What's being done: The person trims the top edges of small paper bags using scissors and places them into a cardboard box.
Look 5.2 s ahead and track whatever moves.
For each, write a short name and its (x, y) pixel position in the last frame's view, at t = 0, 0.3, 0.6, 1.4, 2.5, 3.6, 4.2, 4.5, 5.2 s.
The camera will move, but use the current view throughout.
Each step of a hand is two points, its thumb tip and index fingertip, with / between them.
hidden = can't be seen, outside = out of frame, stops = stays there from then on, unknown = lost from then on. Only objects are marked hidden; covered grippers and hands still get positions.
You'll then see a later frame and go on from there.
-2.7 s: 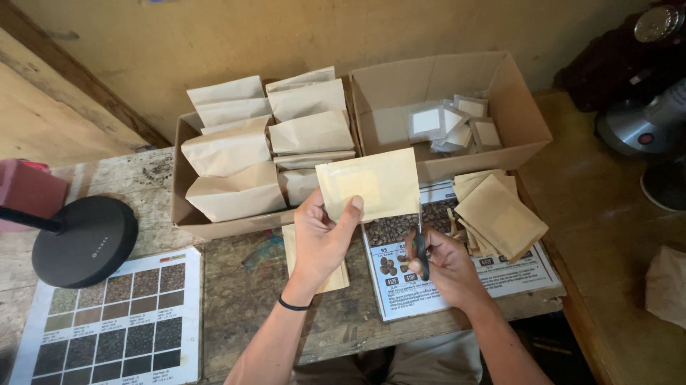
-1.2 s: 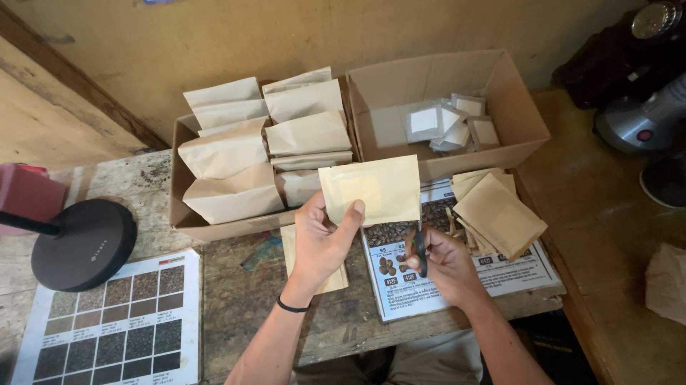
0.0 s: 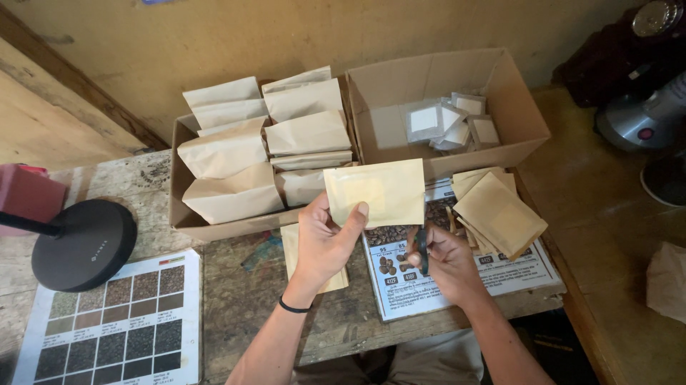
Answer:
black and green scissors: (422, 240) (423, 239) (423, 238) (425, 237) (430, 231) (412, 259) hidden hidden hidden
small tan paper pouch: (375, 195) (377, 195) (378, 195) (380, 198) (381, 199) (377, 202) (395, 220) stops
left hand: (369, 199)/(365, 199) (369, 200)/(364, 200) (370, 201)/(366, 201) (370, 210)/(365, 208) (372, 210)/(367, 206) (355, 204)/(370, 192) (375, 217)/(392, 205) stops
right hand: (406, 254)/(415, 255) (407, 255)/(414, 255) (407, 253)/(418, 256) (408, 252)/(415, 253) (408, 249)/(417, 252) (412, 251)/(418, 251) (434, 219)/(423, 205) (436, 218)/(424, 212) (442, 214)/(430, 214)

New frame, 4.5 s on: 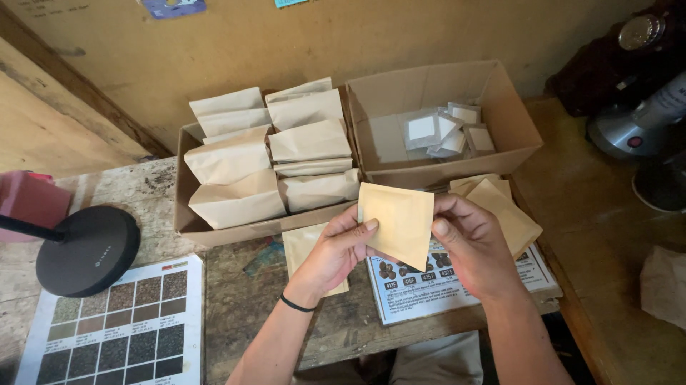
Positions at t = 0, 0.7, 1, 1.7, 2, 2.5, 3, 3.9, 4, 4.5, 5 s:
small tan paper pouch: (396, 225) (397, 225) (397, 221) (397, 216) (398, 214) (390, 219) (375, 224) (413, 215) (419, 209) (426, 199) (430, 202)
left hand: (375, 220)/(391, 210) (377, 223)/(393, 212) (377, 219)/(391, 207) (376, 216)/(386, 205) (367, 206)/(384, 205) (403, 251)/(355, 171) (390, 229)/(347, 164) (392, 165)/(403, 175) (399, 158)/(413, 169) (411, 153)/(426, 162) (418, 159)/(431, 171)
right hand: (434, 221)/(422, 216) (439, 217)/(428, 217) (438, 218)/(433, 214) (427, 240)/(431, 220) (433, 233)/(443, 225) (424, 235)/(413, 230) (405, 249)/(394, 240) (433, 237)/(437, 236) (431, 232)/(429, 218) (438, 212)/(444, 219) (441, 219)/(444, 221)

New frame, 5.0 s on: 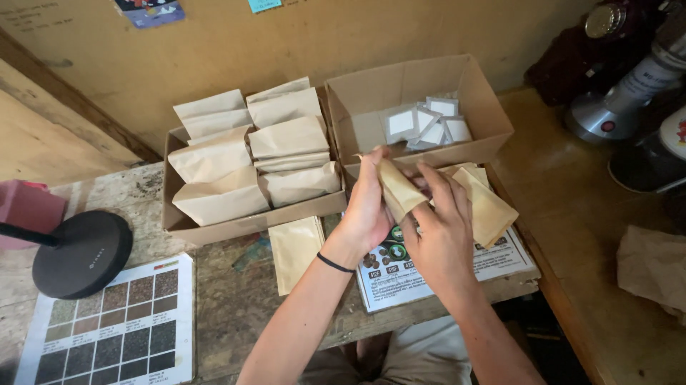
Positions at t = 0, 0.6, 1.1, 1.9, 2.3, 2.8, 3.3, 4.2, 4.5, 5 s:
small tan paper pouch: (400, 189) (403, 192) (398, 198) (380, 190) (360, 176) (333, 183) (348, 207) (308, 264) (293, 257) (297, 256)
small white square sachet: hidden hidden hidden (402, 244) (398, 239) (422, 123) stops
left hand: (388, 150)/(402, 161) (392, 155)/(403, 166) (371, 157)/(385, 156) (347, 156)/(377, 128) (376, 157)/(389, 147) (335, 184)/(344, 182) (323, 176)/(331, 185) (241, 245)/(250, 252) (267, 263)/(259, 260) (278, 262)/(269, 259)
right hand: (408, 204)/(412, 206) (412, 204)/(404, 190) (418, 215)/(418, 217) (400, 226)/(391, 215) (400, 232)/(396, 233) (428, 148)/(467, 119) (366, 212)/(375, 219) (321, 235)/(321, 231) (306, 233)/(312, 226) (299, 253)/(304, 234)

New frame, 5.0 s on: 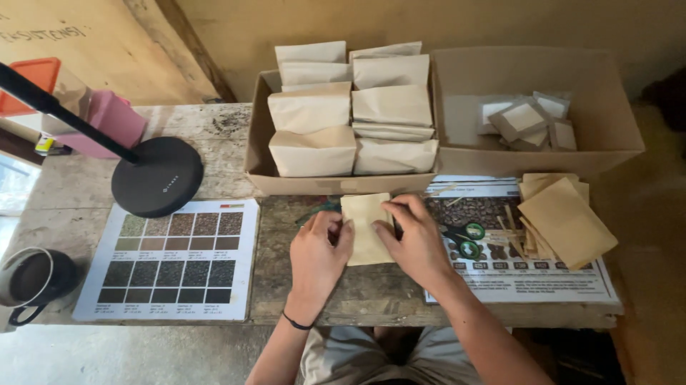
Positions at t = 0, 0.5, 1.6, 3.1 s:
small tan paper pouch: (567, 222) (567, 222) (562, 211) (518, 190)
left hand: (351, 230)/(342, 224) (368, 214)/(368, 213) (502, 210)/(509, 177) (513, 191)/(525, 182)
right hand: (375, 225)/(383, 208) (405, 219)/(413, 223) (542, 222)/(601, 196) (602, 205)/(547, 221)

